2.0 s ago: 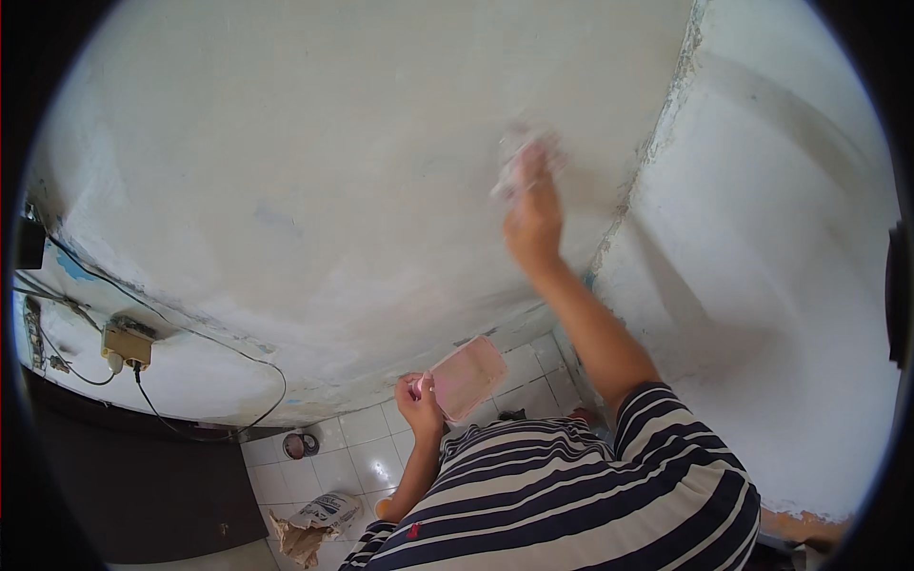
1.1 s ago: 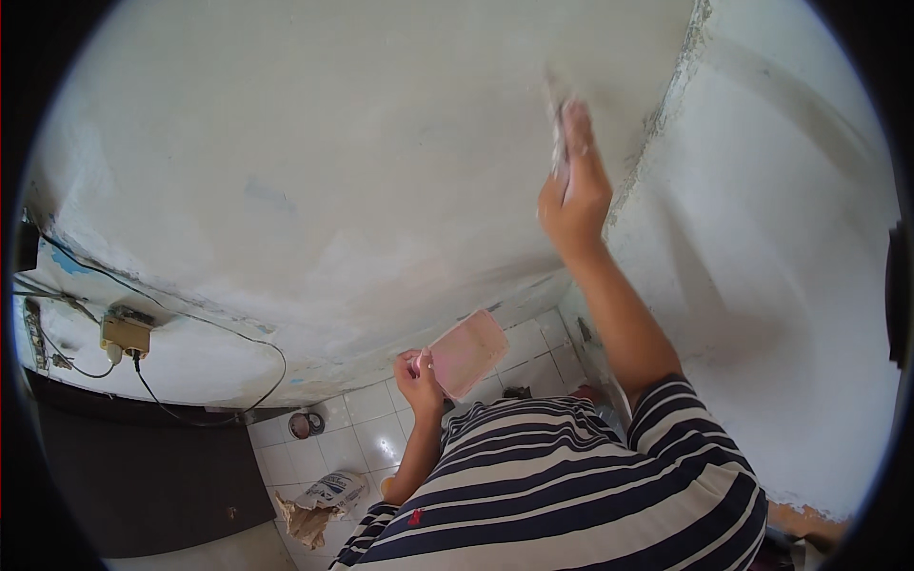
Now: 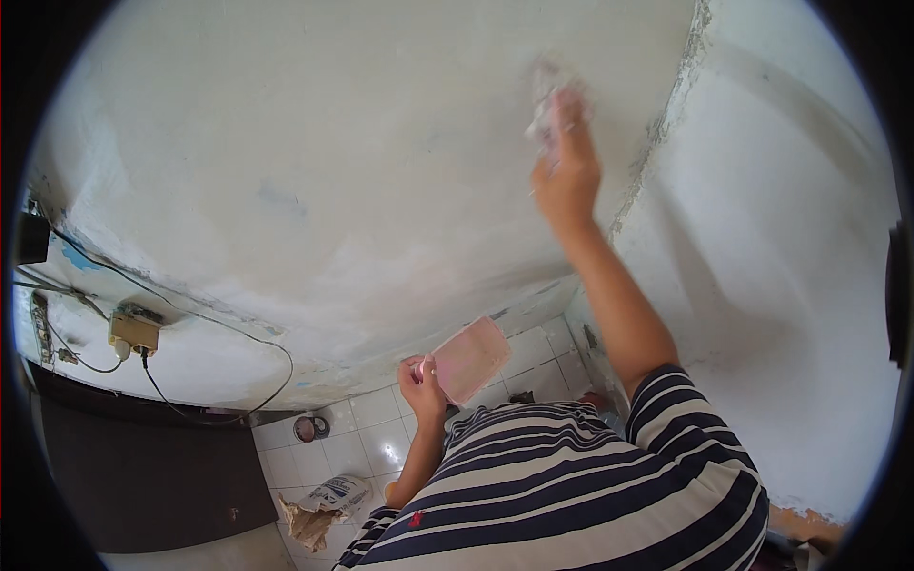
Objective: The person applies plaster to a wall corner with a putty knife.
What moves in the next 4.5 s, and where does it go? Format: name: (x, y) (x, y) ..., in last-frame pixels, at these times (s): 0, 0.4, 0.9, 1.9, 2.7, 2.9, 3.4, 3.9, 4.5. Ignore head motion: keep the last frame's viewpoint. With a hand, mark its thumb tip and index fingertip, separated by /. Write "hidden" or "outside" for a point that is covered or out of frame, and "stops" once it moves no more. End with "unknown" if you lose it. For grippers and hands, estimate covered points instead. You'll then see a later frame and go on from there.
red plaster-covered putty knife: (553, 103) (537, 163) (477, 230) (595, 37) (524, 128) (476, 218) (496, 189) (604, 56) (507, 260)
right hand: (553, 153)/(550, 104) (548, 202)/(539, 160) (500, 262)/(483, 241) (600, 83)/(609, 35) (527, 168)/(516, 131) (509, 244)/(483, 223) (500, 218)/(487, 188) (602, 104)/(604, 56) (533, 275)/(523, 244)

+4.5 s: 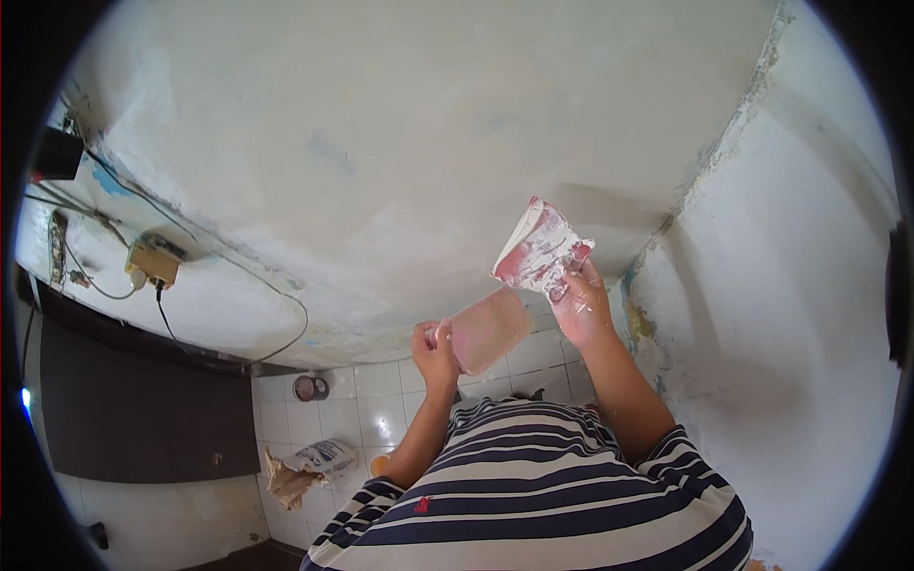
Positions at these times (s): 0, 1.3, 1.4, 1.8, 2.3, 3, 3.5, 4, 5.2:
pink plastic container: (487, 331) (385, 341) (381, 349) (383, 360) (381, 368) (386, 378) (402, 371) (450, 363) (478, 343)
red plaster-covered putty knife: (541, 251) (488, 373) (506, 364) (475, 342) (445, 380) (439, 404) (473, 392) (550, 305) (561, 164)
left hand: (445, 324)/(442, 328) (341, 353)/(340, 353) (349, 364)/(341, 361) (363, 365)/(348, 362) (381, 381)/(357, 371) (392, 381)/(369, 375) (403, 373)/(378, 367) (403, 351)/(403, 358) (434, 327)/(432, 334)
right hand: (565, 271)/(560, 239) (503, 400)/(492, 379) (518, 384)/(512, 364) (492, 349)/(493, 329) (465, 383)/(435, 364) (453, 398)/(429, 377) (480, 381)/(463, 365) (572, 313)/(565, 276) (564, 199)/(545, 177)

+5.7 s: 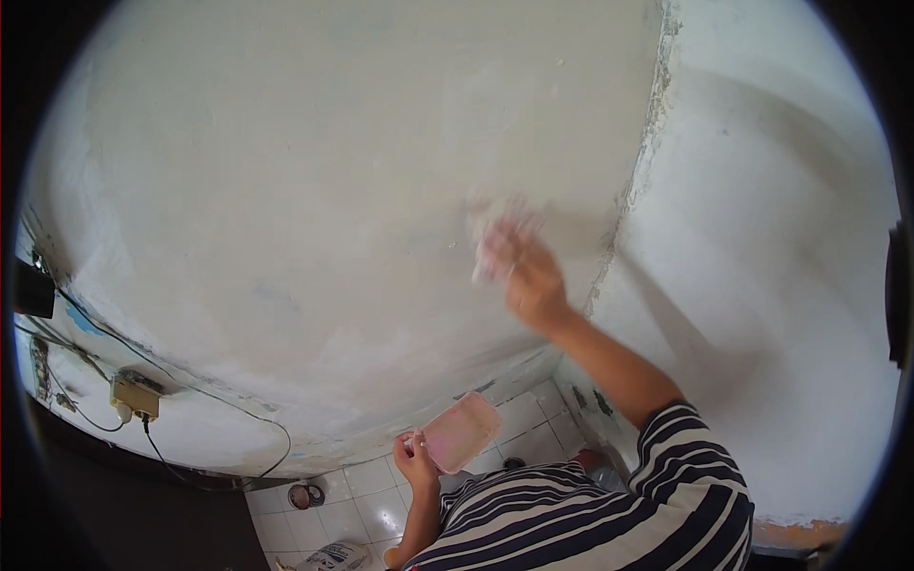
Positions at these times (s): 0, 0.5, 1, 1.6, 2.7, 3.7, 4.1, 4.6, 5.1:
pink plastic container: (461, 433) (462, 431) (471, 430) (468, 435) (465, 431) (465, 427) (466, 416) (457, 415) (446, 402)
red plaster-covered putty knife: (500, 233) (558, 135) (562, 139) (523, 198) (462, 304) (576, 75) (460, 294) (459, 326) (506, 367)
left hand: (416, 431)/(416, 436) (418, 429)/(417, 434) (428, 426)/(425, 432) (423, 430)/(422, 435) (420, 427)/(420, 432) (420, 424)/(420, 430) (423, 419)/(422, 422) (412, 425)/(419, 423) (400, 409)/(401, 406)
right hand: (507, 262)/(487, 247) (576, 181)/(554, 145) (568, 176)/(546, 143) (534, 234)/(510, 204) (481, 328)/(451, 312) (595, 133)/(581, 74) (495, 325)/(468, 308) (476, 353)/(458, 334) (525, 369)/(516, 351)

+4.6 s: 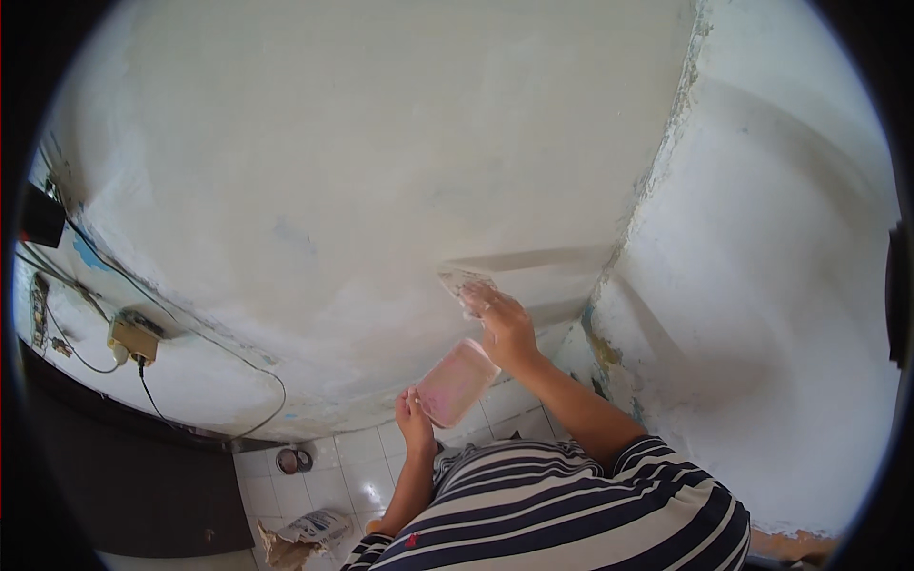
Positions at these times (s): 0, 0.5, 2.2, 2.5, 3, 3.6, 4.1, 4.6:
pink plastic container: (456, 383) (448, 365) (464, 394) (473, 396) (470, 405) (465, 412) (472, 415) (473, 412)
red plaster-covered putty knife: (468, 288) (511, 334) (476, 409) (481, 361) (550, 230) (512, 125) (536, 88) (539, 65)
left hand: (410, 389)/(416, 388) (400, 369)/(401, 367) (430, 376)/(411, 366) (423, 377)/(410, 368) (421, 394)/(411, 388) (418, 403)/(410, 400) (425, 404)/(415, 400) (427, 400)/(416, 396)
right hand: (483, 317)/(467, 295) (530, 337)/(523, 319) (483, 405)/(471, 398) (499, 356)/(489, 348) (584, 257)/(578, 222) (505, 164)/(501, 123) (530, 134)/(527, 88) (530, 110)/(528, 68)

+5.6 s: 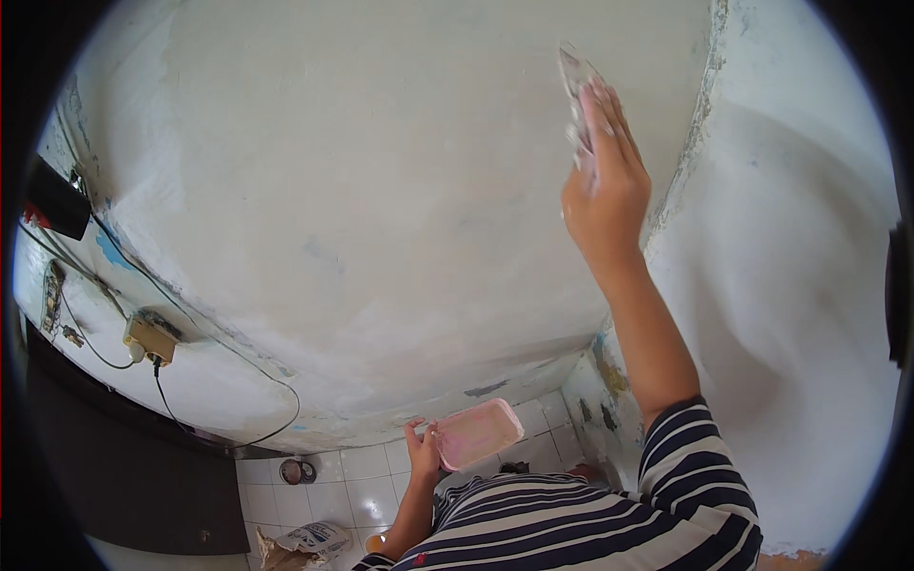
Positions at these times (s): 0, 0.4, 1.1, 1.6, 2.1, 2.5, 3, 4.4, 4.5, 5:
pink plastic container: (478, 434) (477, 432) (482, 427) (475, 426) (476, 426) (476, 413) (468, 402) (453, 410) (454, 411) (460, 403)
red plaster-covered putty knife: (578, 97) (496, 253) (575, 95) (543, 222) (488, 343) (534, 356) (491, 408) (480, 414) (478, 420) (486, 415)
left hand: (432, 424)/(424, 420) (433, 423)/(424, 419) (437, 415)/(426, 411) (430, 417)/(421, 414) (433, 418)/(420, 416) (429, 403)/(411, 398) (439, 390)/(405, 373) (449, 403)/(403, 399) stops
right hand: (579, 155)/(578, 102) (520, 277)/(501, 254) (578, 160)/(564, 108) (547, 259)/(536, 229) (505, 361)/(488, 342) (555, 358)/(551, 345) (510, 410)/(495, 403) (499, 407)/(475, 404) (493, 413)/(470, 409) (491, 411)/(472, 401)

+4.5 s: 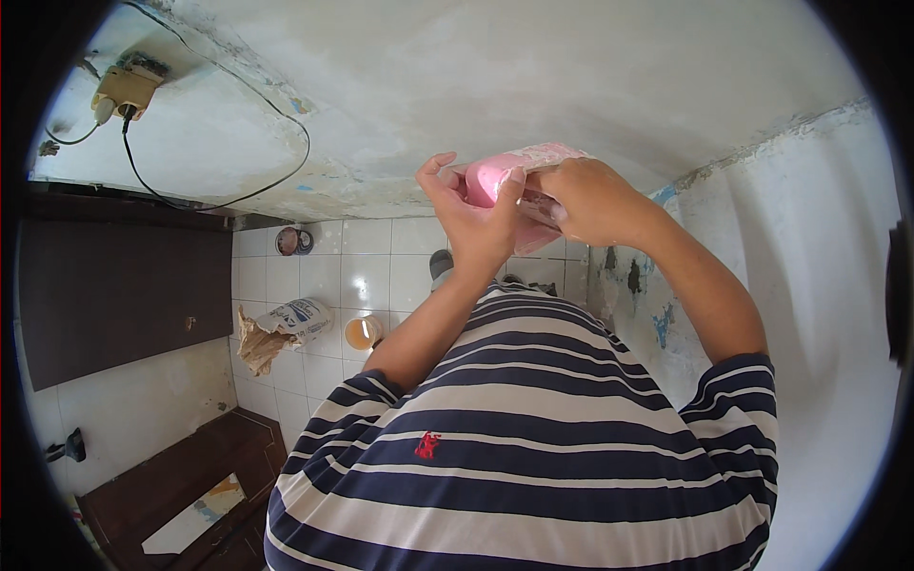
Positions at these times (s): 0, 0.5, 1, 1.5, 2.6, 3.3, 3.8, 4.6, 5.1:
pink plastic container: (517, 186) (525, 179) (533, 173) (536, 178) (530, 211) (479, 219) (465, 221) (459, 229) (462, 231)
red plaster-covered putty knife: (540, 208) (559, 205) (562, 184) (565, 225) (637, 198) hidden (726, 43) outside hidden
left hand: (517, 173)/(451, 154) (509, 172)/(452, 151) (506, 173)/(450, 151) (533, 182)/(469, 153) (491, 197)/(446, 179) (436, 201)/(403, 186) (425, 200)/(394, 185) (425, 208)/(394, 190) (425, 210)/(393, 192)
right hand: (562, 207)/(533, 191) (568, 202)/(545, 180) (576, 187)/(553, 170) (562, 212)/(538, 187) (660, 210)/(648, 173) unknown

